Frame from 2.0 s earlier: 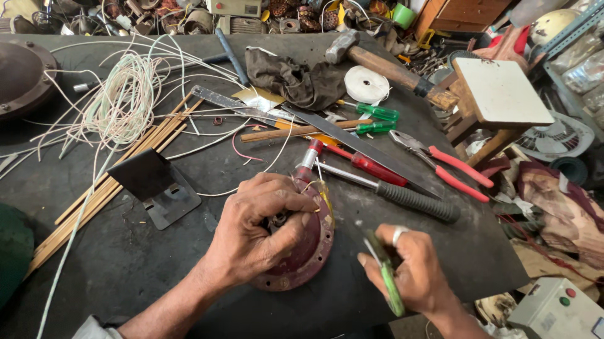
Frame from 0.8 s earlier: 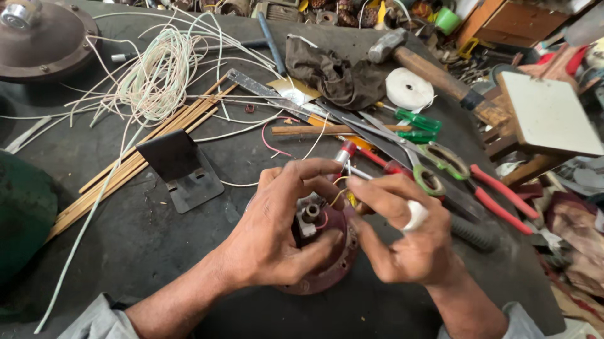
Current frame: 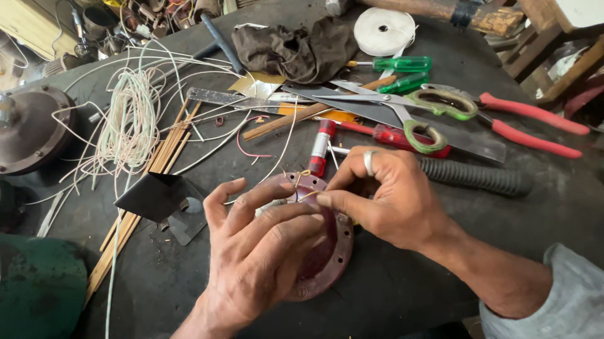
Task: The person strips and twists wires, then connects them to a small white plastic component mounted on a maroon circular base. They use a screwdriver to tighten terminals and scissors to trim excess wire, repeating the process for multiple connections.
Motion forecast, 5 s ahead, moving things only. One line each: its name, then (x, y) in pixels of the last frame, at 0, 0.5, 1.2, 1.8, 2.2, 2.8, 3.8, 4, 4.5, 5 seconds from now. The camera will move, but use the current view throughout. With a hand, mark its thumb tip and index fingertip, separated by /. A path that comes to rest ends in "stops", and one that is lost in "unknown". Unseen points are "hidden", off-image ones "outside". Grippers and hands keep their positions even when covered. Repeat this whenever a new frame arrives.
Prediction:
short yellow wire lead: (310, 194) (337, 197) (320, 202) (327, 207) (326, 211) (318, 215) (326, 207) (327, 210) (341, 193) (336, 211)
left hand: (311, 233)/(313, 221) (335, 243)/(337, 221) (321, 222)/(296, 169) (326, 228)/(314, 178) (319, 226)/(314, 209) (313, 228)/(310, 210) (318, 224)/(314, 205) (319, 227)/(314, 209) (326, 220)/(320, 203) (324, 232)/(321, 210)
right hand: (326, 198)/(331, 197) (349, 199)/(345, 191) (343, 212)/(336, 204) (344, 213)/(339, 208) (336, 210)/(333, 210) (336, 229)/(326, 222) (335, 206)/(328, 192) (337, 210)/(331, 200) (350, 190)/(343, 182) (351, 212)/(342, 203)

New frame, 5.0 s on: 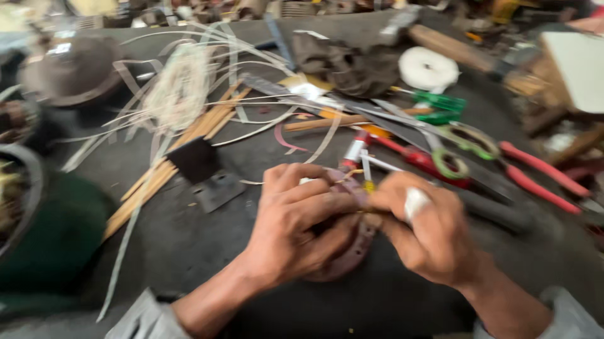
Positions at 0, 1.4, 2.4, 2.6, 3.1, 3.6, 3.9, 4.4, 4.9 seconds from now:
short yellow wire lead: (361, 212) (349, 216) (354, 206) (355, 203) (358, 205) stops
short yellow wire lead: (353, 172) (353, 172) (353, 172) (353, 172) (353, 172) (358, 179) (349, 184) (358, 187) (358, 187)
left hand: (351, 226)/(356, 204) (347, 221)/(350, 206) (352, 226)/(351, 195) (309, 177)/(307, 154) (313, 182)/(322, 165) (336, 220)/(342, 201) (318, 219)/(320, 202) (313, 216)/(319, 199) (327, 221)/(321, 191)
right hand: (376, 215)/(369, 205) (357, 208)/(352, 215) (376, 192)/(371, 210) (388, 173)/(382, 164) (352, 197)/(350, 190) (372, 196)/(367, 186) (363, 197)/(356, 189) (339, 223)/(334, 206) (340, 226)/(337, 211)

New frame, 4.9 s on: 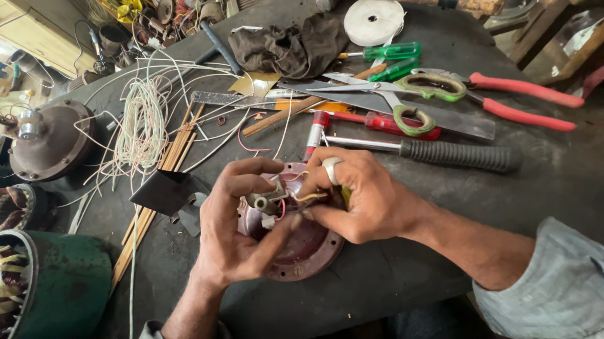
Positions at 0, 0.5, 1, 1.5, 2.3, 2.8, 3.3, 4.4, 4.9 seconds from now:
green-handled scissors: (385, 89) (385, 89) (385, 89) (385, 89) (385, 89) (403, 74) (471, 152) (422, 249) (345, 201)
dark brown cloth rag: (288, 47) (288, 47) (288, 47) (288, 47) (288, 47) (288, 47) (397, 129) (225, 86) (225, 86)
short yellow wire lead: (310, 197) (309, 206) (308, 171) (308, 171) hidden hidden hidden hidden hidden
short yellow wire lead: (298, 175) (298, 175) (286, 182) (310, 178) (297, 179) (283, 179) stops
left hand: (289, 216)/(269, 191) (299, 220)/(285, 196) (297, 216)/(305, 195) (308, 197)/(300, 180) (302, 196)/(297, 174) (289, 185)/(295, 176) (287, 184)/(294, 175) (290, 186)/(295, 179) (292, 187)/(295, 182)
right hand: (313, 215)/(305, 200) (325, 228)/(320, 214) (336, 200)/(327, 193) (351, 169)/(346, 161) (377, 132)/(373, 114) (445, 104)/(448, 75) (453, 191)/(505, 159) (396, 268)/(426, 199) (357, 243)/(377, 216)

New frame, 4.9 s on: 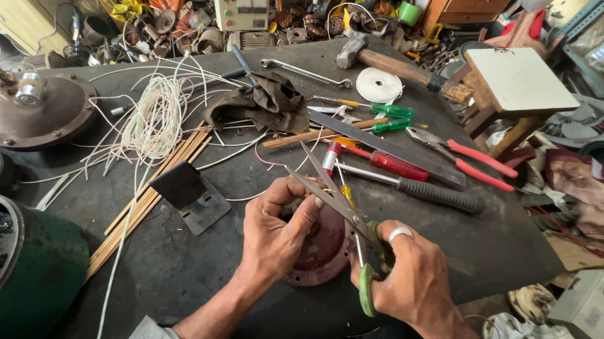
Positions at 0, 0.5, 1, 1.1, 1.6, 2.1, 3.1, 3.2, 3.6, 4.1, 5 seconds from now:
green-handled scissors: (355, 219) (357, 216) (359, 213) (359, 212) (390, 245) (399, 136) stops
short yellow wire lead: (322, 189) (323, 190) (325, 192) (325, 191) (328, 199) (337, 196) (331, 188) (329, 188) (327, 192) (333, 196) (327, 197)
left hand: (320, 198)/(319, 195) (317, 202)/(312, 204) (317, 203)/(319, 193) (317, 202)/(320, 193) (321, 206)/(325, 196) (325, 213)/(337, 190) (322, 204)/(322, 189) (320, 204)/(319, 192) (321, 201)/(317, 189) (331, 207)/(326, 197) (323, 208)/(320, 195)
right hand: (357, 259)/(377, 237) (374, 258)/(384, 232) (367, 254)/(382, 222) (366, 257)/(380, 225) (377, 234)/(392, 227) (412, 158)/(406, 131) (347, 195)/(337, 172) (344, 197)/(332, 170) (339, 195)/(337, 188) (345, 191)/(347, 184) (343, 194)/(343, 187)

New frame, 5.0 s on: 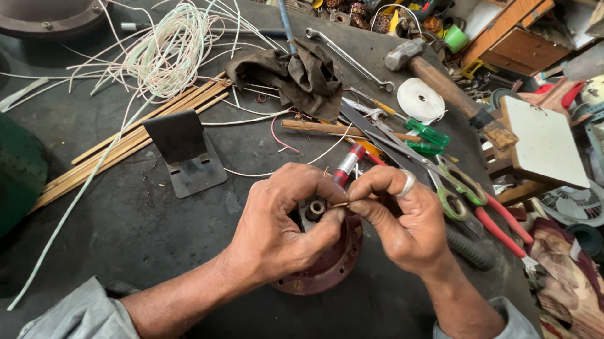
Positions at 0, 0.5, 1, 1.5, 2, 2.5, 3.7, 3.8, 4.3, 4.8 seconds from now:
short yellow wire lead: (340, 204) (342, 204) (334, 209) (322, 209) (336, 205) (343, 210) (341, 205) stops
left hand: (334, 215)/(335, 201) (333, 213)/(337, 199) (328, 215)/(334, 198) (317, 217)/(321, 204) (324, 213)/(326, 200) (334, 221)/(338, 204) (332, 216)/(333, 203) (332, 215)/(334, 202) (325, 215)/(330, 202) (332, 215)/(335, 197)
right hand: (355, 205)/(359, 198) (352, 211)/(357, 203) (341, 209)/(352, 206) (337, 203)/(330, 214) (354, 217)/(354, 205) (360, 211)/(355, 207) (359, 194)/(366, 184) (356, 208)/(359, 202) (352, 193)/(354, 180) (349, 204)/(345, 201)

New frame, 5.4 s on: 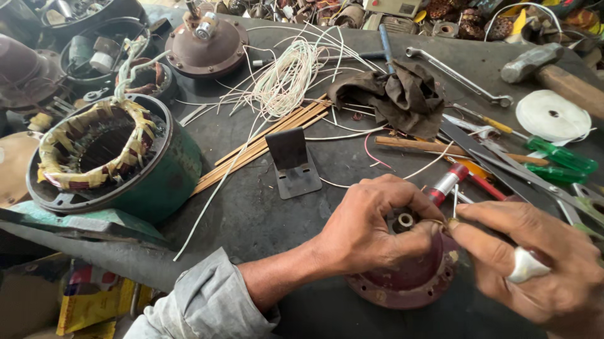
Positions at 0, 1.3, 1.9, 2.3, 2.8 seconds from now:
short yellow wire lead: (441, 222) (431, 224) stops
left hand: (430, 231)/(430, 221) (419, 233)/(425, 221) stops
right hand: (473, 234)/(458, 223) (451, 232)/(458, 227) (450, 220)/(440, 211) (440, 228)/(445, 223) (465, 239)/(453, 229)

